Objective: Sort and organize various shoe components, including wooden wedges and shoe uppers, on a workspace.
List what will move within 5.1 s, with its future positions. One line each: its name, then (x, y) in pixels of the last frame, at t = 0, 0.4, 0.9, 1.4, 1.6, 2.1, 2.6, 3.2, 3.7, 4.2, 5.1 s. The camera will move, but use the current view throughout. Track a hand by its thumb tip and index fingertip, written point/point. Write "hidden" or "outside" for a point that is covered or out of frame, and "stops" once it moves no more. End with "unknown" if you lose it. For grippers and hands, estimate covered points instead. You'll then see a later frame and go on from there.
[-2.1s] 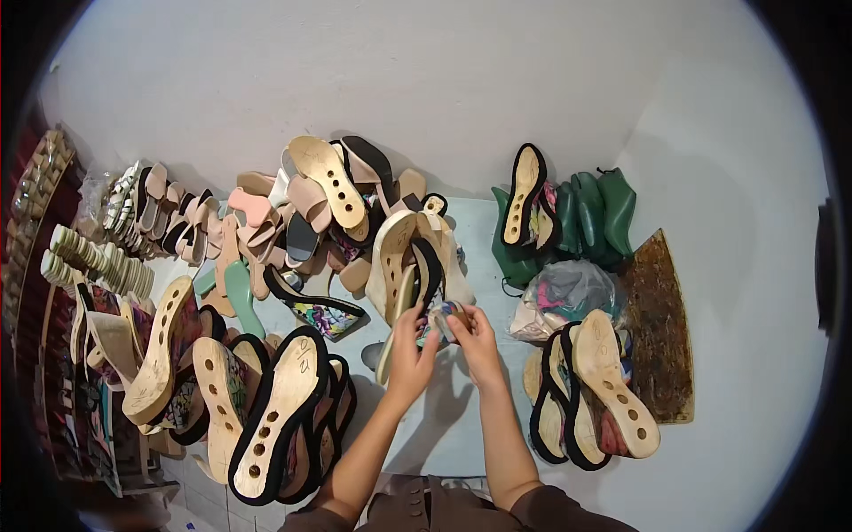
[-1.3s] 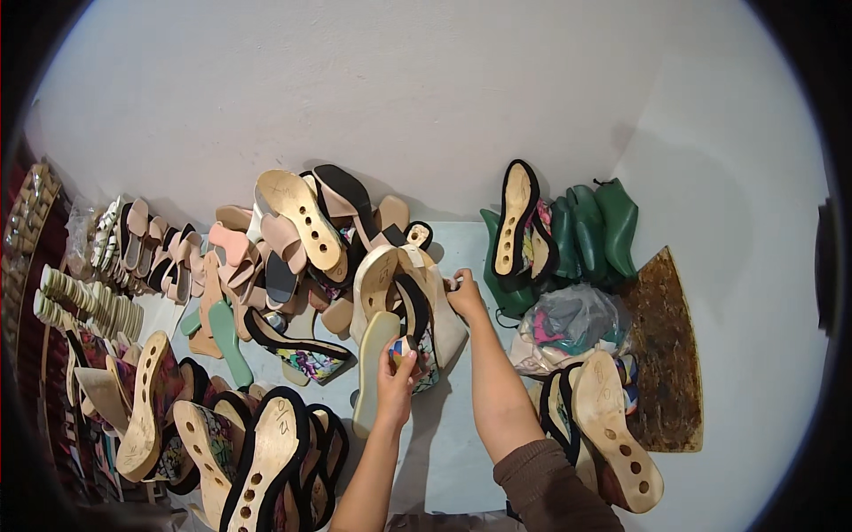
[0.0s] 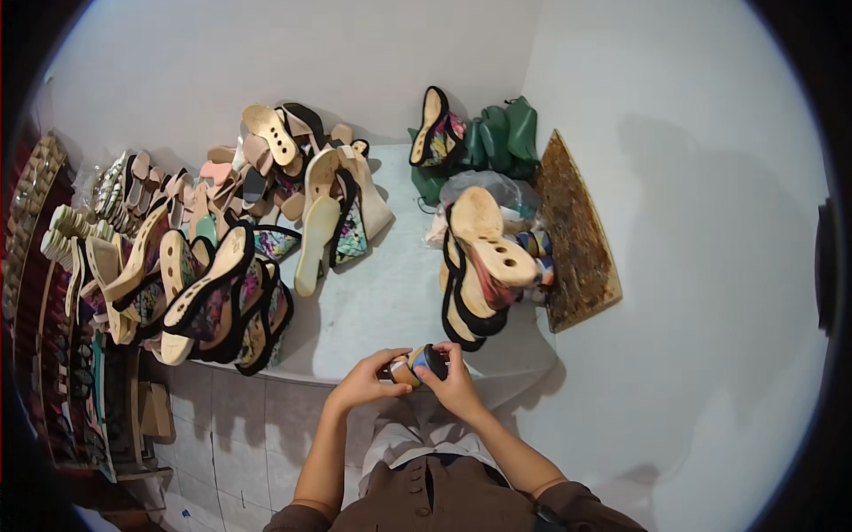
geometric patterned block heel: (401, 371) (511, 377) (518, 330) (524, 316) (526, 315) (532, 311) (533, 314) (528, 318) hidden hidden hidden
geometric patterned block heel: (427, 363) (535, 375) (545, 333) (548, 316) (548, 315) (546, 312) (549, 315) (545, 319) hidden hidden hidden
black-trimmed floral wooden wedge: (273, 241) (273, 241) (273, 241) (273, 241) (273, 241) (273, 241) (273, 241) (273, 241) (273, 241) (262, 244) (307, 185)
left hand: (407, 387)/(404, 350) (513, 383)/(494, 352) (514, 339)/(502, 322) (516, 329)/(506, 313) (516, 332)/(507, 311) (517, 345)/(523, 310) (512, 356)/(521, 322) (386, 363)/(387, 353) (306, 257)/(296, 247) (298, 251)/(288, 245) (323, 241)/(312, 235)
right hand: (424, 369)/(439, 346) (524, 379)/(535, 366) (525, 350)/(546, 335) (536, 334)/(546, 327) (535, 339)/(546, 327) (519, 345)/(540, 320) (517, 356)/(536, 330) (395, 369)/(391, 361) (307, 242)/(304, 234) (294, 257)/(293, 241) (329, 228)/(338, 211)

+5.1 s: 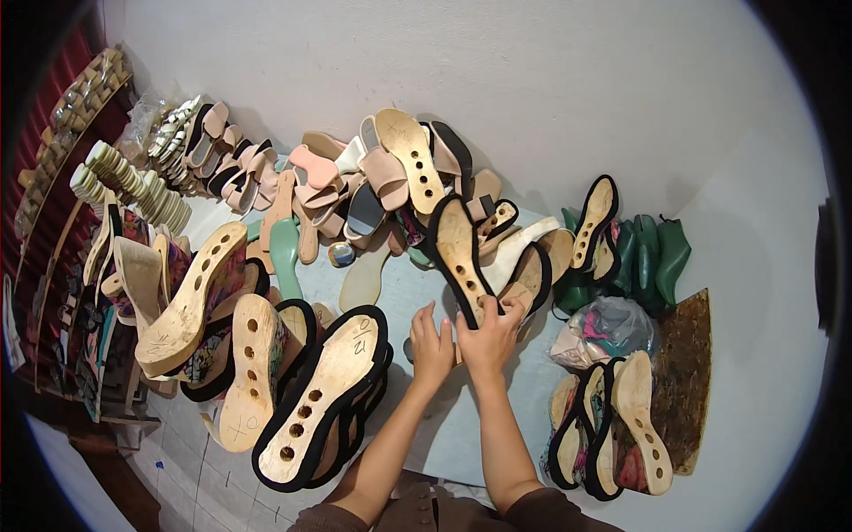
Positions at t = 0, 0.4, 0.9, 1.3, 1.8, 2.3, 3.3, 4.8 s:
geometric patterned block heel: hidden hidden hidden hidden (494, 274) (469, 284) (413, 307) (425, 315)
geometric patterned block heel: (342, 253) (342, 253) (342, 253) (342, 253) (342, 253) (342, 253) (342, 253) (406, 257)
black-trimmed floral wooden wedge: (461, 262) (488, 252) (490, 269) (450, 313) (450, 320) stops
white wooden wedge: hidden hidden hidden hidden hidden (530, 254) (510, 270) (510, 270)
white wooden wedge: (514, 253) (514, 253) (514, 253) (514, 253) (523, 256) (555, 250) (543, 248) (543, 248)
tan insole with pale underside: (457, 348) (476, 375) (507, 352) stops
pink insole: (495, 241) (495, 241) (495, 241) (495, 241) (542, 231) (504, 250) stops
left hand: (449, 324)/(433, 305) (478, 342)/(468, 331) (436, 357)/(428, 330) (428, 354)/(415, 323) (464, 315)/(461, 290) (489, 290)/(494, 267) (432, 302)/(399, 298) (440, 319)/(413, 305)
right hand: (465, 316)/(483, 301) (490, 297)/(510, 285) (491, 320)/(509, 305) (458, 344)/(477, 334) (527, 251)/(508, 268) (539, 261)/(535, 270) (400, 270)/(391, 263) (412, 253)/(413, 243)

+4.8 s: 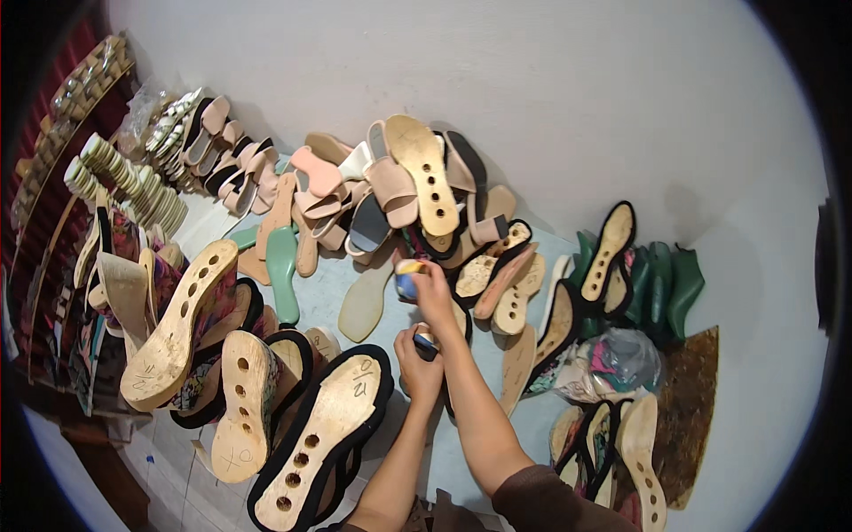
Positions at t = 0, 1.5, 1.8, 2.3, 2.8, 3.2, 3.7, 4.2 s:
geometric patterned block heel: (426, 342) outside (568, 523) (570, 507) (574, 490) (579, 475) stops
geometric patterned block heel: (409, 279) (526, 521) (570, 508) (575, 500) (580, 487) (588, 473) (593, 469) (596, 475)
left hand: (441, 345)/(414, 329) outside/(518, 520) (553, 524)/(568, 510) (540, 518)/(553, 501) (543, 516)/(559, 493) (550, 505)/(560, 478) (551, 497)/(567, 473) (486, 523)/(497, 512)
right hand: (416, 276)/(417, 263) (519, 527)/(530, 509) (557, 514)/(570, 504) (559, 507)/(577, 496) (567, 493)/(580, 484) (570, 485)/(578, 479) (579, 478)/(585, 473) (501, 522)/(504, 514)

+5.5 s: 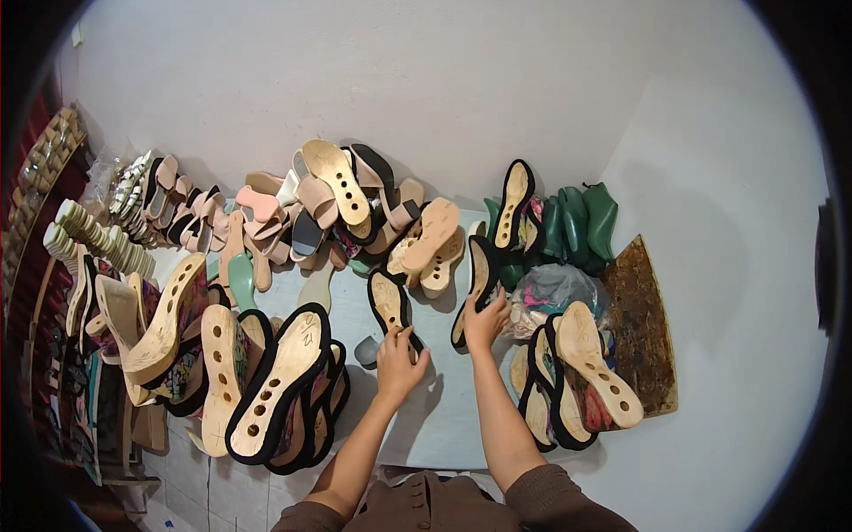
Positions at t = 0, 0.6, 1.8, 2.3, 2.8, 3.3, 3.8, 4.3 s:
black-trimmed floral wooden wedge: (393, 314) (389, 315) (422, 347) (424, 347) (431, 363) (433, 381) (442, 377) (478, 284)
black-trimmed floral wooden wedge: (478, 289) (462, 304) (472, 357) (465, 349) (456, 338) (440, 345) (441, 343) (462, 249)
left hand: (422, 352)/(410, 330) (413, 362)/(395, 326) (428, 405)/(422, 372) (430, 412)/(428, 374) (436, 414)/(414, 367) (412, 356)/(414, 347) (431, 354)/(438, 346) (446, 255)/(470, 255)
right hand: (468, 297)/(499, 287) (460, 316)/(468, 315) (456, 396)/(480, 370) (452, 384)/(467, 366) (454, 365)/(463, 350) (453, 356)/(471, 343) (456, 348)/(448, 343) (485, 244)/(465, 247)

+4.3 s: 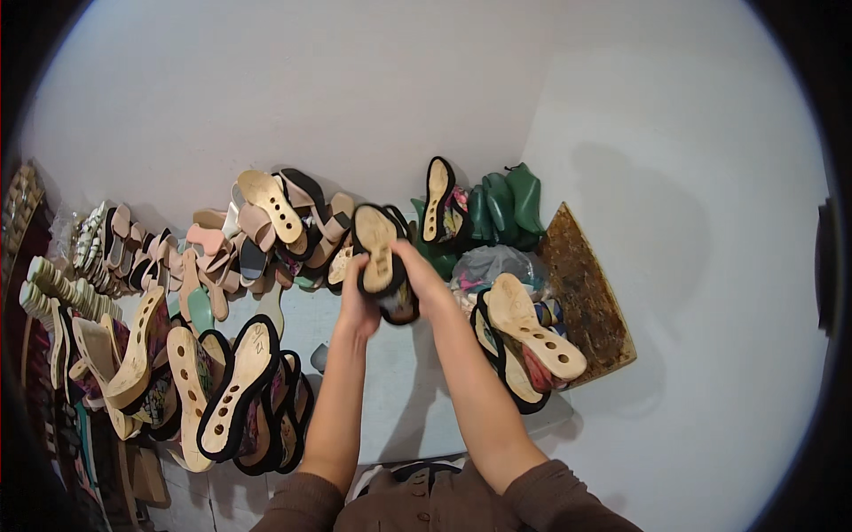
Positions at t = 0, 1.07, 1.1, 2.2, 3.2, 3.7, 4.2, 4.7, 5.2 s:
black-trimmed floral wooden wedge: (397, 279) (474, 163) (482, 165) (489, 182) (495, 195) stops
black-trimmed floral wooden wedge: (377, 250) (459, 184) (466, 186) (466, 199) stops
white wooden wedge: (369, 274) (369, 274) (369, 274) (369, 274) (369, 274) (369, 274) (369, 274) (371, 265) (367, 318)
white wooden wedge: (410, 265) (410, 265) (410, 265) (410, 265) (422, 270) (418, 269) (401, 272) (407, 272) (407, 314)
tan insole with pale underside: (368, 254) (368, 254) (368, 254) (368, 254) (381, 243) (338, 245) (315, 288) stops
left hand: (361, 258)/(386, 254) (452, 189)/(460, 201) (458, 191)/(465, 204) (477, 207)/(469, 197) (386, 272)/(362, 253) (342, 295)/(327, 281) (343, 318)/(321, 302) (386, 307)/(359, 294) (385, 365)/(369, 340)
right hand: (394, 242)/(380, 248) (457, 199)/(481, 183) (462, 203)/(484, 187) (494, 223)/(505, 200) (412, 252)/(416, 250) (419, 303)/(420, 271) (397, 302)/(411, 280) (395, 304)/(416, 284) (424, 316)/(414, 312)

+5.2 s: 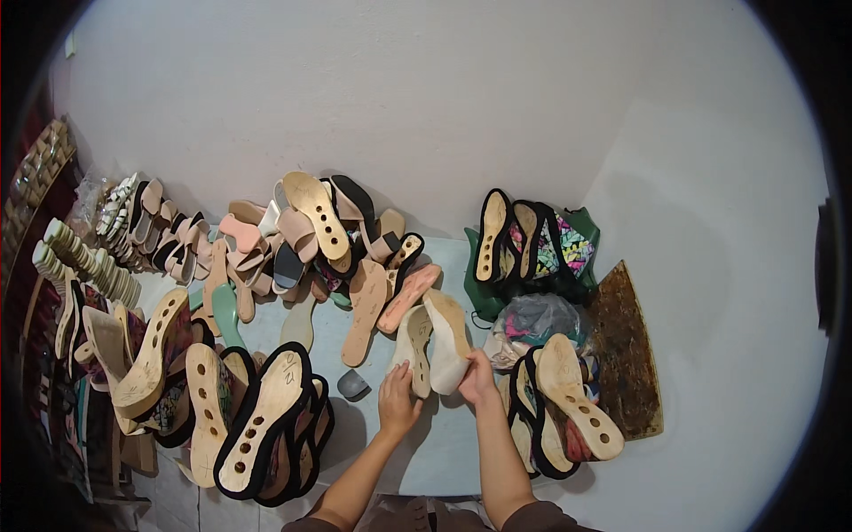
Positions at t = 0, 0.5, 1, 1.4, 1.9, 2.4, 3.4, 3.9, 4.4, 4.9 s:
white wooden wedge: (414, 351) (416, 352) (408, 356) (402, 346) (399, 371) (411, 367) (497, 190) (585, 203) (584, 214) (583, 218)
white wooden wedge: (449, 343) (444, 358) (445, 357) (415, 358) (424, 367) (433, 371) (517, 202) (591, 221) (590, 232) (587, 240)
left hand: (420, 396)/(409, 370) (423, 397)/(405, 370) (409, 397)/(392, 372) (407, 396)/(384, 370) (419, 398)/(400, 370) (399, 382)/(392, 371) (482, 182)/(475, 186) (570, 219)/(558, 211) (573, 231)/(555, 213) (571, 240)/(557, 218)
right hand: (469, 352)/(458, 345) (450, 370)/(461, 358) (443, 359)/(462, 347) (449, 346)/(442, 324) (435, 357)/(429, 343) (428, 375)/(458, 354) (528, 178)/(519, 182) (595, 233)/(603, 197) (596, 237)/(600, 220) (591, 249)/(604, 235)

